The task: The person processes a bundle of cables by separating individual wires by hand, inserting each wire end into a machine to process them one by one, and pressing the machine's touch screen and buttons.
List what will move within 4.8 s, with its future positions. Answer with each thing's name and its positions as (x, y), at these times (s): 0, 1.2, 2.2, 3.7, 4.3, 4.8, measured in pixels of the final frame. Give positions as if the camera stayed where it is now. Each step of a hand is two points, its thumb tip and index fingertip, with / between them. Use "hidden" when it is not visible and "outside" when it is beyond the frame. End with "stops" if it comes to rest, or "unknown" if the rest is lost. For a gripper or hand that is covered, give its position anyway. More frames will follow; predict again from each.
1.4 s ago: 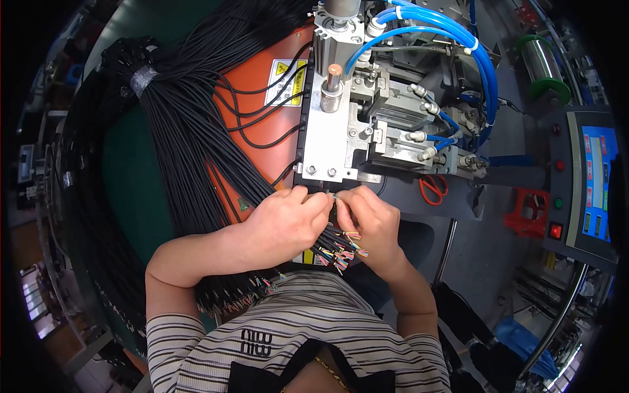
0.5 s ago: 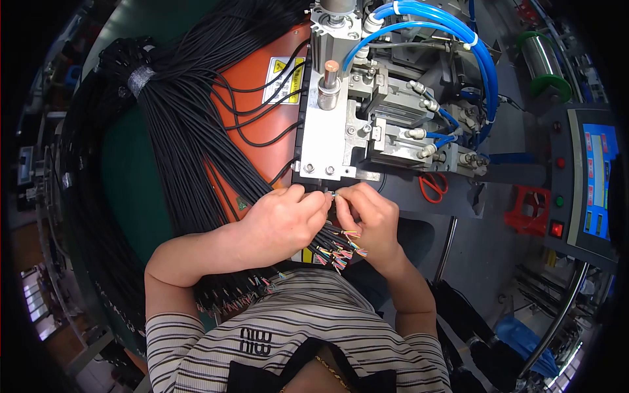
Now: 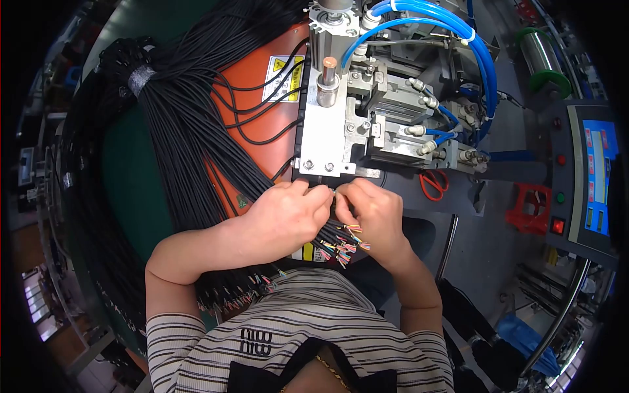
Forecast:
bundle of black cables: (236, 167) (215, 153) (222, 157) (227, 164) (231, 171) (234, 171)
single black cable: (325, 193) (277, 166) stops
left hand: (308, 220)/(329, 191) (281, 222)/(293, 208) (308, 223)/(314, 206) (310, 230)/(313, 220) (306, 220)/(326, 195) (309, 220)/(329, 194)
right hand: (338, 197)/(341, 193) (331, 209)/(332, 195) (330, 216)/(321, 197) (332, 212)/(324, 203) (336, 201)/(343, 202) (338, 198)/(340, 194)

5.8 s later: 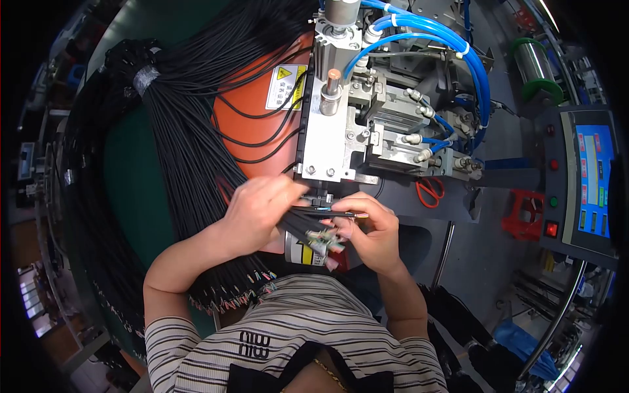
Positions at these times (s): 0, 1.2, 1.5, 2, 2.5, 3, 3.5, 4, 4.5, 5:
bundle of black cables: (221, 167) (231, 169) (230, 169) (229, 170) (229, 170) (233, 172) stops
left hand: (291, 212)/(300, 190) (310, 238)/(316, 200) (300, 225)/(317, 201) (306, 234)/(310, 206) (310, 224)/(308, 210) (305, 224)/(324, 202) (306, 227)/(326, 199) (306, 226)/(315, 208) (305, 227)/(313, 213) (307, 224)/(326, 199)
right hand: (332, 220)/(333, 202) (338, 204)/(336, 193) (336, 204)/(336, 194) (328, 208)/(330, 202) (325, 207)/(325, 203) (337, 204)/(341, 204) (336, 199)/(339, 197) (343, 200)/(342, 193) (340, 195)/(341, 192) (337, 200)/(341, 196)

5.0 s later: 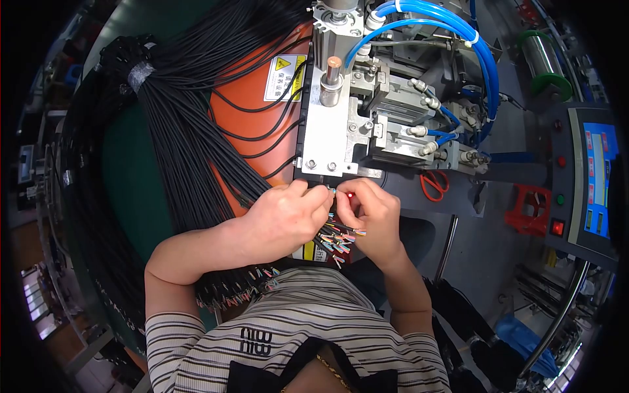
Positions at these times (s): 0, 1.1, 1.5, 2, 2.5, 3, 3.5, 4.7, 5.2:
bundle of black cables: (234, 170) (211, 149) (215, 159) (225, 160) (227, 159) (223, 155) (221, 159) (214, 152) (213, 153)
single black cable: (327, 192) (289, 172) (274, 164) stops
single black cable: hidden hidden (316, 209) (328, 203) (327, 203) (323, 206) (320, 202) hidden hidden
left hand: (307, 220)/(328, 194) (293, 203)/(299, 184) (305, 231)/(304, 209) (322, 225)/(321, 208) (327, 215)/(320, 208) (313, 235)/(313, 216) (314, 216)/(306, 214) (293, 238)/(309, 220) (292, 242)/(302, 227)
right hand: (339, 194)/(343, 190) (331, 222)/(325, 201) (329, 213)/(322, 198) (330, 206)/(328, 193) (339, 208)/(329, 194) (334, 212)/(324, 204) (331, 208)/(326, 202) (572, 257)/(587, 245) (597, 227)/(609, 215)

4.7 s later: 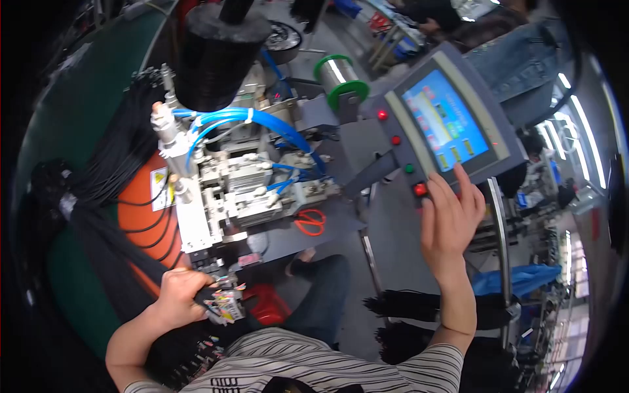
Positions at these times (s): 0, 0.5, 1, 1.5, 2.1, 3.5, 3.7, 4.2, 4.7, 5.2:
bundle of black cables: (133, 255) (132, 257) (131, 258) (138, 261) (137, 260) (147, 263) stops
single black cable: hidden hidden hidden (214, 285) (215, 269) (220, 271) (217, 268) (217, 261) stops
left hand: (207, 303)/(210, 285) (208, 307)/(207, 291) (206, 307)/(208, 293) (209, 308)/(205, 292) (206, 292)/(207, 273) (214, 288)/(209, 281) (212, 286)/(211, 274) (210, 288)/(213, 262) (212, 291)/(216, 262) (209, 285)/(213, 263)
right hand: (428, 200)/(432, 181) (445, 160)/(451, 141) (397, 161)/(399, 140) (376, 165)/(373, 146) (227, 279)/(219, 266) (227, 274)/(223, 266) (223, 269)/(228, 269) (225, 263)/(227, 261) stops

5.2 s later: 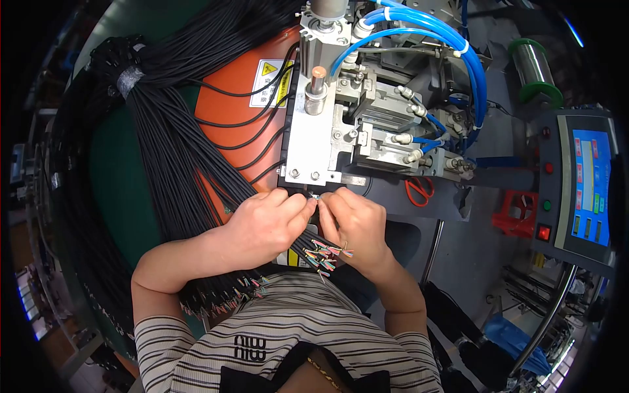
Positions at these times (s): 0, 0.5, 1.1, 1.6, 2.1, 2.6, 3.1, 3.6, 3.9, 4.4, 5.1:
bundle of black cables: (218, 172) (210, 165) (194, 163) (194, 162) (193, 159) (191, 162) (187, 161) (188, 161) (189, 154) (179, 148) (178, 163)
left hand: (291, 226)/(308, 201) (291, 228)/(312, 202) (292, 222)/(316, 198) (288, 227)/(311, 206) (288, 222)/(310, 206) (280, 226)/(304, 209) (272, 219)/(290, 208) (274, 220)/(278, 215) (276, 218)/(275, 215) (275, 219)/(282, 212) (267, 218)/(286, 211)
right hand: (321, 204)/(325, 205) (324, 205)/(326, 195) (327, 211)/(327, 209) (319, 210)/(326, 207) (320, 205)/(323, 206) (319, 202)/(322, 202) (369, 216)/(372, 216) unknown

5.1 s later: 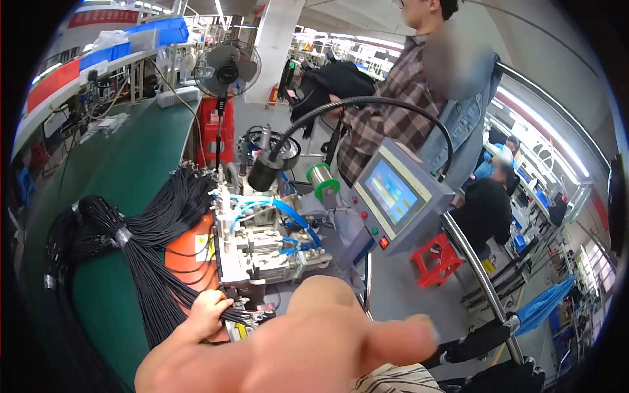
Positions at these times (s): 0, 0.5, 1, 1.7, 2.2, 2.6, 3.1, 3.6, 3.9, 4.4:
bundle of black cables: (167, 283) (169, 283) (173, 283) (171, 276) (170, 274) (174, 279) (179, 276) (181, 278) (182, 272) (178, 272)
left hand: (221, 315)/(230, 305) (222, 313)/(232, 302) (226, 312)/(231, 300) (222, 311)/(227, 299) (221, 310)/(225, 298) (220, 312)/(226, 298) (222, 311)/(228, 297) (221, 312)/(226, 298) (225, 302)/(226, 293) (228, 313)/(229, 301)
right hand: (359, 356)/(270, 334) (399, 371)/(403, 367) (349, 369)/(355, 362) (375, 228)/(376, 211) (377, 203)/(381, 190) (336, 249)/(334, 243) (253, 298)/(248, 296) (247, 300)/(245, 302) (254, 297)/(251, 297) (247, 311)/(239, 301)

